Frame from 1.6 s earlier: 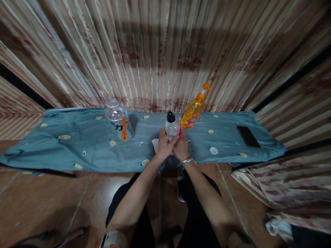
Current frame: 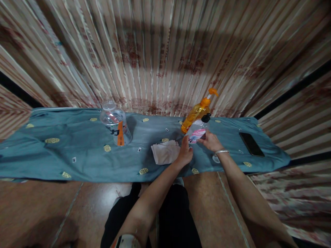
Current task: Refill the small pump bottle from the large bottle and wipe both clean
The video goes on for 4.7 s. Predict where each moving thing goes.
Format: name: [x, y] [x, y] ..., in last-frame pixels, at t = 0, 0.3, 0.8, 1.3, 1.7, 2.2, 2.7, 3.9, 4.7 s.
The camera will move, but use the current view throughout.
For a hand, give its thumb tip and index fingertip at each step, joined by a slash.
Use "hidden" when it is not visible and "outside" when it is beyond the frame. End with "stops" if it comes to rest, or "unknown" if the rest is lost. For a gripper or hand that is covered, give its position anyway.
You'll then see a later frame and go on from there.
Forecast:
small clear bottle with pink label and black top: [197, 130] [190, 136] stops
large clear bottle with orange label: [116, 125] [116, 125] [116, 125] [116, 125] [120, 125] [130, 140] [136, 139] [139, 141] [138, 141]
white screw cap: [216, 158] [216, 158] [214, 160] [164, 161] [145, 156] [139, 126] [131, 127] [134, 131] [133, 131]
left hand: [191, 149]/[190, 135] [186, 150]/[183, 136] [145, 150]/[139, 136] [125, 138]/[96, 128] [128, 138]/[110, 126] [133, 155]/[121, 139] [135, 156]/[124, 139] stops
right hand: [197, 140]/[198, 134] [204, 148]/[211, 137] [211, 161]/[210, 157] [159, 163]/[161, 154] [140, 161]/[145, 148] [137, 136]/[135, 117] [135, 136]/[128, 126] [134, 136]/[143, 131] [135, 136]/[141, 133]

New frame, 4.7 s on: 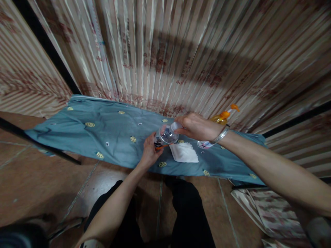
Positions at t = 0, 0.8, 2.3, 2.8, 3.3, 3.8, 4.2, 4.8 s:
large clear bottle with orange label: [165, 136] [165, 135] [161, 134] [162, 135] [162, 135] [164, 134] [155, 131] [156, 134]
white screw cap: [175, 126] [174, 126] [166, 120] [167, 121] [166, 122] [169, 121] [156, 116] [158, 119]
white tissue: [184, 153] [184, 153] [179, 130] [178, 131] [176, 133] [177, 122] [168, 130] [167, 141]
right hand: [176, 131]/[178, 129] [173, 129]/[175, 125] [180, 136]/[177, 134] unknown

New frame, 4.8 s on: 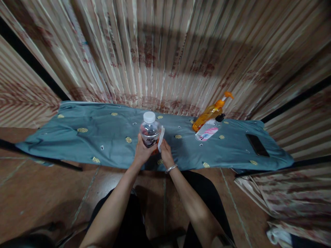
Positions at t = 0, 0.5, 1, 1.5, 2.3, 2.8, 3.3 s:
large clear bottle with orange label: [149, 132] [150, 132] [145, 137] [144, 135] [146, 132] [144, 138] [130, 133]
white screw cap: [149, 117] [150, 117] [144, 121] [142, 121] [146, 115] [135, 115] [123, 115]
white tissue: [161, 138] [161, 128] [150, 124] [155, 138] [155, 138] [142, 122] [145, 141]
left hand: [159, 144]/[146, 132] [154, 146]/[140, 131] [154, 148]/[144, 139] [152, 147]/[142, 140] [150, 146]/[139, 136] [151, 151]/[140, 139] [141, 144]/[128, 135]
right hand: [161, 137]/[155, 135] [161, 133]/[157, 126] [150, 133]/[150, 122] [156, 138]/[150, 133] [155, 139]/[148, 136] [154, 119]/[142, 124] [145, 137]/[139, 138]

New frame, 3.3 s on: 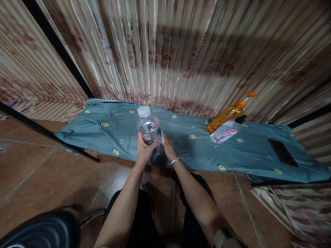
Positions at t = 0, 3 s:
large clear bottle with orange label: [148, 128] [155, 126]
white screw cap: [144, 111] [154, 112]
white tissue: [162, 137] [179, 137]
right hand: [162, 133]/[156, 134] [176, 146]/[176, 137]

